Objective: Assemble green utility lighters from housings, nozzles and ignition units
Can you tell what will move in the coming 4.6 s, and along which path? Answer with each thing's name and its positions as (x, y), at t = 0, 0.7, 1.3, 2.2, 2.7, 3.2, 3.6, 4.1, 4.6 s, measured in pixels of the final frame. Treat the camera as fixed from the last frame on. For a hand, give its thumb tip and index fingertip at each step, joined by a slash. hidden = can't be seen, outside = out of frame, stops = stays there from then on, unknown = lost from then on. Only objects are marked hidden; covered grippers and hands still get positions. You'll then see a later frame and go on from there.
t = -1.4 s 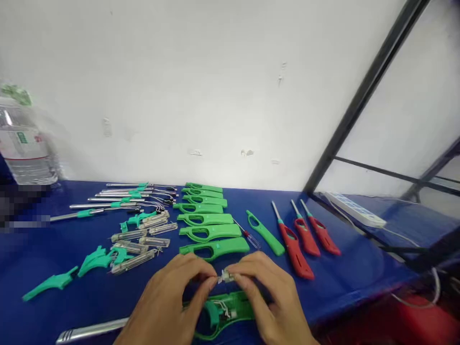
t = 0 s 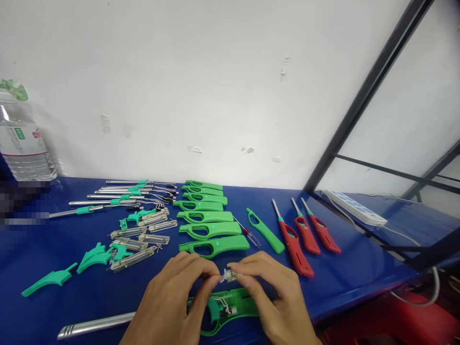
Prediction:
clear lighter fuel tank: (233, 274) (232, 274) (232, 275) (238, 274) (246, 280) (246, 290) (242, 295) stops
left hand: (213, 273)/(216, 287) (213, 271)/(219, 284) (213, 271)/(219, 285) (189, 276)/(203, 275) (189, 293)/(206, 300) (181, 301)/(204, 315) (182, 301)/(209, 309) (181, 306)/(211, 309) (178, 317)/(216, 308)
right hand: (240, 274)/(229, 276) (240, 272)/(227, 273) (238, 273)/(227, 275) (237, 272)/(228, 274) (232, 288)/(231, 281) (236, 296)/(227, 286) (241, 298)/(225, 289) (240, 300)/(223, 293) (250, 296)/(228, 303)

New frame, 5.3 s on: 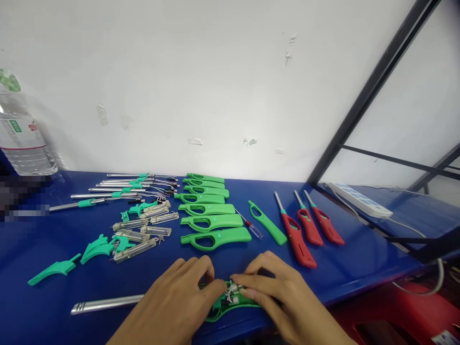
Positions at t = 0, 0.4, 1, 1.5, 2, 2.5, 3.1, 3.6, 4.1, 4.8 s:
green lighter body with metal nozzle: (224, 305) (224, 303) (222, 299) (221, 299) (221, 296) (218, 304) hidden hidden hidden (220, 300)
green housing cover half: (268, 223) (268, 223) (268, 223) (268, 223) (265, 223) (261, 220) (237, 286) (229, 291) stops
left hand: (180, 304)/(218, 297) (181, 302)/(220, 292) (159, 301)/(206, 292) (159, 290)/(194, 296) (154, 288)/(185, 294) (180, 275)/(196, 231) unknown
right hand: (243, 288)/(222, 285) (244, 286)/(230, 298) (244, 274)/(237, 265) (251, 261)/(243, 262) (268, 227)/(261, 221) (276, 235)/(269, 223) (253, 309)/(236, 266) (238, 317)/(233, 268) (234, 309)/(228, 282) (236, 308)/(228, 281)

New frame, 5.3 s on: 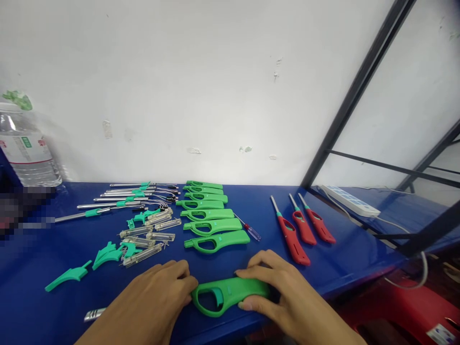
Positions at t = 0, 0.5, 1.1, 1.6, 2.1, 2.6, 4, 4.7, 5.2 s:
green lighter body with metal nozzle: (224, 299) (225, 299) (225, 298) (226, 298) (229, 298) (232, 285) (229, 291) stops
green housing cover half: (230, 290) (231, 291) (231, 291) (231, 290) (234, 291) (236, 277) (234, 283) (235, 288) (235, 288)
left hand: (175, 289)/(191, 308) (181, 286)/(190, 309) (183, 289)/(186, 307) (175, 298)/(189, 311) (185, 285)/(204, 294) (182, 285)/(206, 289) (198, 293)/(207, 292) (205, 299)/(211, 293) (202, 295)/(204, 301)
right hand: (238, 305)/(230, 279) (240, 309)/(235, 278) (239, 312)/(239, 281) (237, 310)/(241, 285) (232, 310)/(242, 289) (237, 279)/(240, 286) (233, 299)/(228, 281) (231, 302)/(230, 283) (228, 301)/(234, 288)

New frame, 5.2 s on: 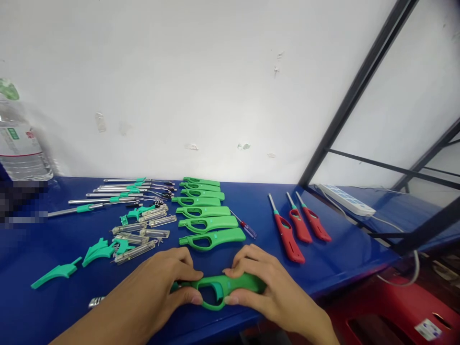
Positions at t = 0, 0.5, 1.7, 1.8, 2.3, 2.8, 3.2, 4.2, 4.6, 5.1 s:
green lighter body with metal nozzle: (223, 292) (223, 291) (214, 288) stops
green housing cover half: (229, 286) (229, 284) (222, 279) stops
left hand: (196, 292)/(198, 299) (187, 286)/(192, 296) (166, 273)/(193, 269) (172, 273)/(194, 270) (180, 268)/(196, 269) (181, 267)/(193, 268) (181, 264)/(194, 271) (171, 272)/(193, 275) (174, 268)/(190, 281) (173, 269)/(190, 278)
right hand: (222, 299)/(228, 286) (221, 303)/(226, 285) (227, 291)/(222, 278) (227, 291)/(221, 277) (229, 293)/(221, 277) (230, 289)/(222, 276) (229, 290)/(224, 277) (229, 293)/(221, 276) (228, 294)/(222, 275) (230, 295)/(223, 271)

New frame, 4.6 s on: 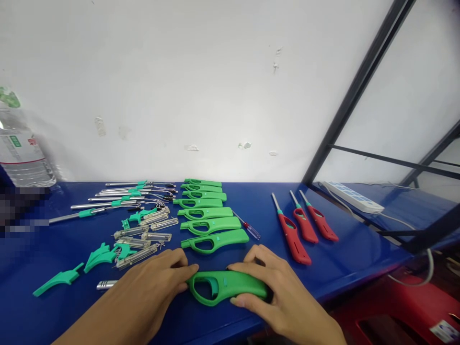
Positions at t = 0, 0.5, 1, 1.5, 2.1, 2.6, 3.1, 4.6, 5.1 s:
green lighter body with metal nozzle: (219, 290) (219, 291) (219, 290) (220, 290) (219, 291) (234, 281) (237, 280) (236, 288) (245, 282)
green housing cover half: (226, 283) (227, 284) (227, 284) (227, 284) (227, 285) (241, 277) (245, 275) (243, 282) (251, 276)
left hand: (176, 273)/(193, 285) (175, 273)/(193, 282) (175, 274)/(198, 283) (189, 263)/(178, 287) (169, 276)/(195, 280) (183, 274)/(219, 254) (189, 263)/(205, 266) (196, 281)/(201, 293) unknown
right hand: (232, 299)/(225, 279) (234, 300)/(226, 275) (245, 263)/(264, 285) (248, 270)/(264, 281) (245, 265)/(263, 283) (232, 285)/(240, 282) (237, 285)/(237, 278) (232, 306)/(232, 288) (242, 275)/(253, 305)

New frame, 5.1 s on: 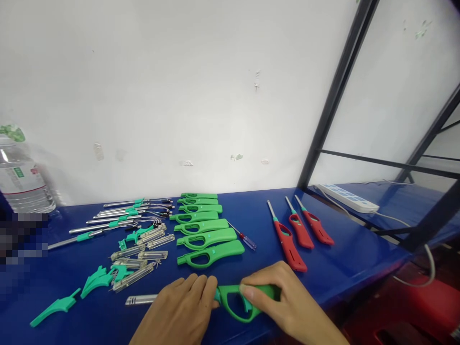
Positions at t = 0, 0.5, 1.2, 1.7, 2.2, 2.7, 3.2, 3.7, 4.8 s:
green lighter body with metal nozzle: (241, 295) (239, 298) (235, 303) (233, 297) (231, 302) (219, 284) (220, 297) (224, 303) (224, 305)
green housing cover half: (246, 288) (244, 292) (244, 301) (240, 295) (238, 300) (226, 279) (226, 292) (231, 296) (231, 299)
right hand: (236, 287)/(250, 319) (236, 293)/(249, 317) (276, 341)/(231, 282) unknown

